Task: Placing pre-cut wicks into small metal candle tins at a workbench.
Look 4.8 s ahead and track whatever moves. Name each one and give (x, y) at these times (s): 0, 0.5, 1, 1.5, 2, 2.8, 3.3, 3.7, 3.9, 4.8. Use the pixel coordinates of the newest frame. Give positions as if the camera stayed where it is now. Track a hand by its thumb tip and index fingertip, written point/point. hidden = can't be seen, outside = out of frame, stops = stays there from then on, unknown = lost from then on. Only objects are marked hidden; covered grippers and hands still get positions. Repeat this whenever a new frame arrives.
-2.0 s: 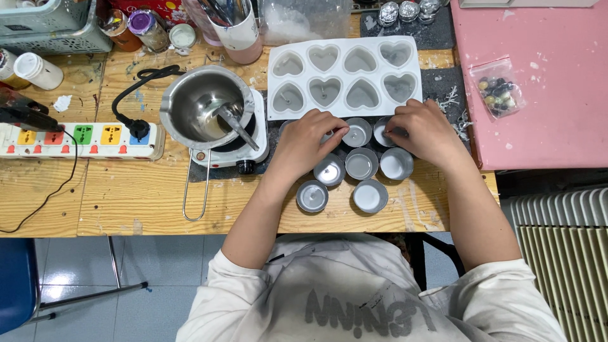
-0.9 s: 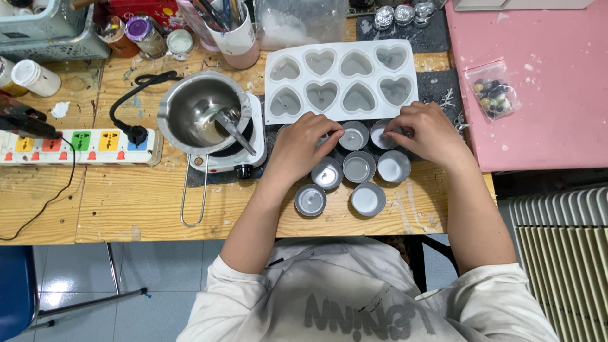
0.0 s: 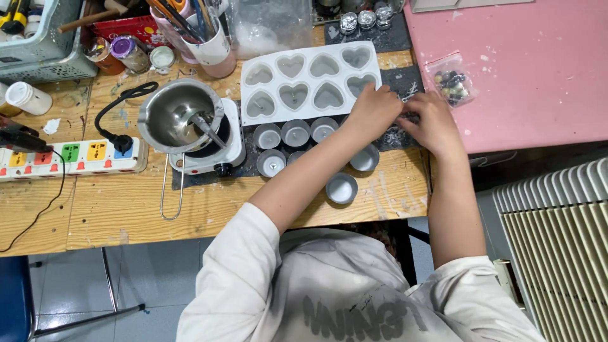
short white wick with metal tab: hidden (401, 109) (396, 100) (352, 141) (330, 165) (327, 164) (327, 168) (328, 166) (326, 166) hidden
left hand: (390, 110)/(391, 109) (391, 106)/(389, 108) (392, 103)/(391, 96) (346, 145)/(348, 136) (323, 175)/(324, 165) (296, 174)/(297, 158) (300, 182)/(300, 173) (300, 183)/(301, 174) (300, 183)/(302, 174) (361, 159)/(365, 146)
right hand: (398, 124)/(402, 113) (401, 116)/(406, 110) (398, 104)/(402, 102) (361, 142)/(360, 136) (338, 169)/(335, 163) (336, 169)/(335, 161) (332, 171)/(332, 166) (331, 170)/(335, 165) (330, 169)/(333, 163) (417, 128)/(421, 121)

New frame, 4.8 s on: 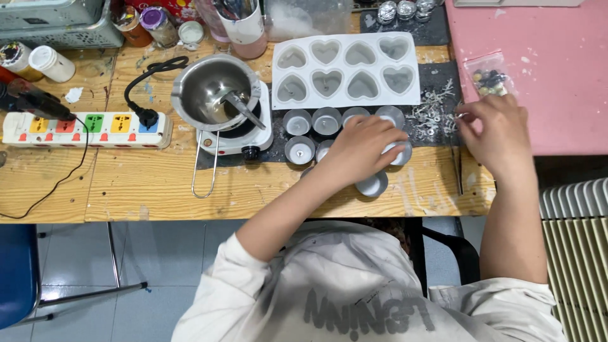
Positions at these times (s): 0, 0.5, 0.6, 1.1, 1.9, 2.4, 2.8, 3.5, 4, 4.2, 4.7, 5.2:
short white wick with metal tab: hidden hidden hidden hidden hidden hidden (437, 118) (433, 98) (377, 104) (374, 107) (377, 111) (377, 113)
left hand: (400, 149)/(404, 137) (423, 117)/(424, 118) (425, 115)/(427, 116) (427, 114)/(429, 116) (422, 113)/(424, 115) (422, 115)/(422, 116) (426, 114)/(425, 113) (429, 110)/(425, 101) (373, 110)/(369, 108) (371, 113)/(366, 109) (369, 111)/(369, 103) (371, 111)/(374, 102)
right hand: (455, 124)/(460, 117) (433, 135)/(441, 127) (433, 132)/(442, 123) (434, 126)/(439, 121) (430, 130)/(439, 124) (429, 128)/(440, 119) (435, 124)/(450, 115) (440, 105)/(444, 90) (387, 114)/(390, 90) (381, 115)/(383, 95) (381, 120)/(385, 99) (386, 117)/(391, 105)

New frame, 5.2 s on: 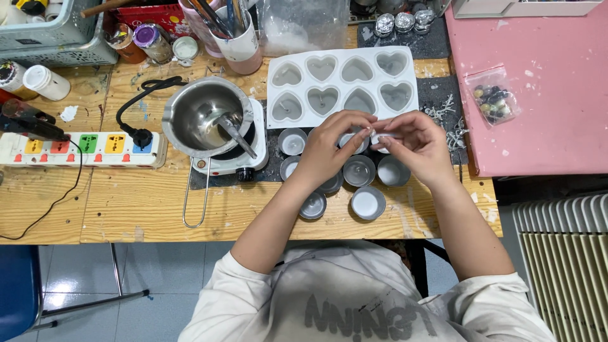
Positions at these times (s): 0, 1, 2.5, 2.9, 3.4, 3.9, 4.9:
short white wick with metal tab: (375, 136) (376, 200) (369, 198) (368, 197) hidden hidden (371, 196)
left hand: (369, 135)/(372, 126) (371, 210)/(371, 189) (352, 212)/(354, 203) (352, 215)/(359, 201) (350, 214)/(356, 200) (350, 214)/(355, 201) (353, 210)/(358, 199)
right hand: (385, 139)/(389, 127) (386, 206)/(385, 198) (377, 208)/(375, 199) (376, 208)/(375, 199) (371, 207)/(371, 198) (371, 206)/(370, 199) (390, 204)/(384, 190)

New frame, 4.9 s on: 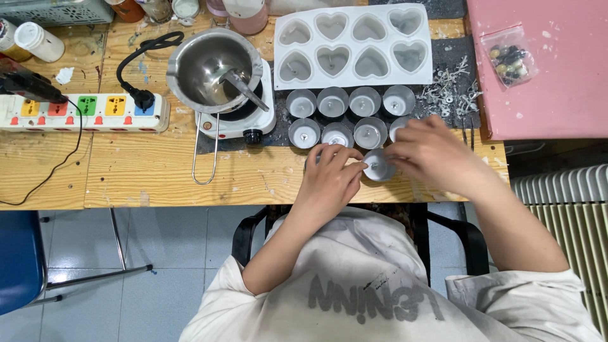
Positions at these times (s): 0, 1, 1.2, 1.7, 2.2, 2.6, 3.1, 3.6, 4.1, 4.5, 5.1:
short white wick with metal tab: hidden hidden hidden hidden hidden hidden hidden (461, 82) (451, 92) (445, 95) (436, 97)
left hand: (357, 178)/(362, 166) (431, 92)/(428, 93) (431, 89)/(427, 90) (429, 89)/(424, 92) (428, 92)/(425, 94) (428, 89)/(423, 94) (425, 90)/(421, 94) (425, 88)/(422, 93) (458, 94)/(457, 83) (448, 97)/(446, 95) (440, 91)/(442, 84)
right hand: (395, 171)/(389, 157) (444, 106)/(450, 90) (444, 101)/(449, 91) (445, 99)/(450, 93) (448, 94)/(454, 89) (447, 92)/(456, 91) (455, 87)/(461, 86) (470, 81)/(478, 80) (450, 91)/(449, 88) (447, 98)/(444, 92) (436, 105)/(440, 91)

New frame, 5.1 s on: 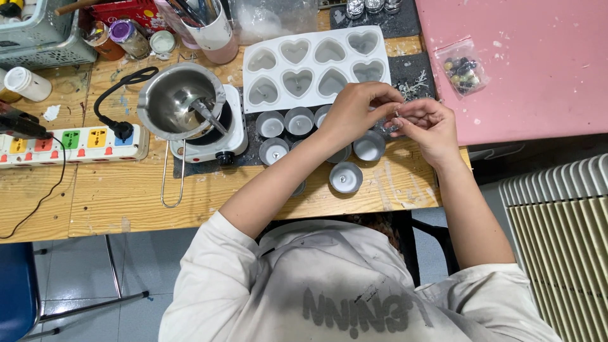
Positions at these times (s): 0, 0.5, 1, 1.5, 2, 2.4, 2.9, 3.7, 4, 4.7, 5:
short white wick with metal tab: (397, 113) (389, 118) (381, 122) (377, 131) (373, 140) (368, 147) (364, 149) (363, 150) (365, 150) (371, 148) (371, 148)
left hand: (397, 108)/(399, 101) (384, 120)/(386, 116) (378, 131)/(369, 124) (376, 144)/(369, 134) (373, 151)/(368, 141) (369, 156)/(365, 145) (352, 157)/(357, 139) (351, 159)/(352, 143) (348, 160)/(350, 146) (391, 113)/(389, 110) (399, 114)/(399, 105)
right hand: (400, 120)/(403, 107) (390, 125)/(397, 113) (391, 122)/(388, 114) (386, 130)/(386, 128) (379, 143)/(378, 134) (376, 149)/(375, 142) (372, 153)/(376, 148) (369, 153)/(372, 149) (372, 152)/(373, 147) (428, 99)/(434, 98) (420, 115)/(419, 102)

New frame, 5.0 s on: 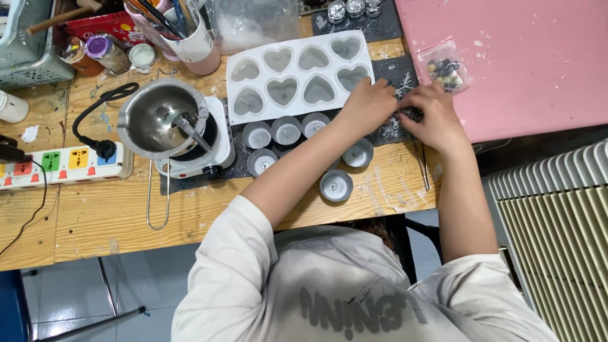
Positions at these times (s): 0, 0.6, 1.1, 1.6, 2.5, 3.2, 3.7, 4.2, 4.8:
short white wick with metal tab: hidden hidden hidden hidden (395, 97) (371, 80) (314, 112) (324, 118) (321, 119)
left hand: (385, 118)/(385, 108) (384, 100)/(383, 105) (383, 104)/(382, 107) (381, 104)/(380, 103) (384, 96)/(380, 92) (366, 86)/(367, 79) (314, 118)/(311, 111) (316, 122)/(319, 107) (316, 128)/(314, 117)
right hand: (405, 118)/(404, 106) (387, 127)/(394, 116) (386, 126)/(393, 116) (390, 120)/(395, 115) (403, 104)/(410, 94) (376, 89)/(377, 72) (323, 116)/(322, 106) (337, 119)/(335, 111) (330, 124)/(328, 118)

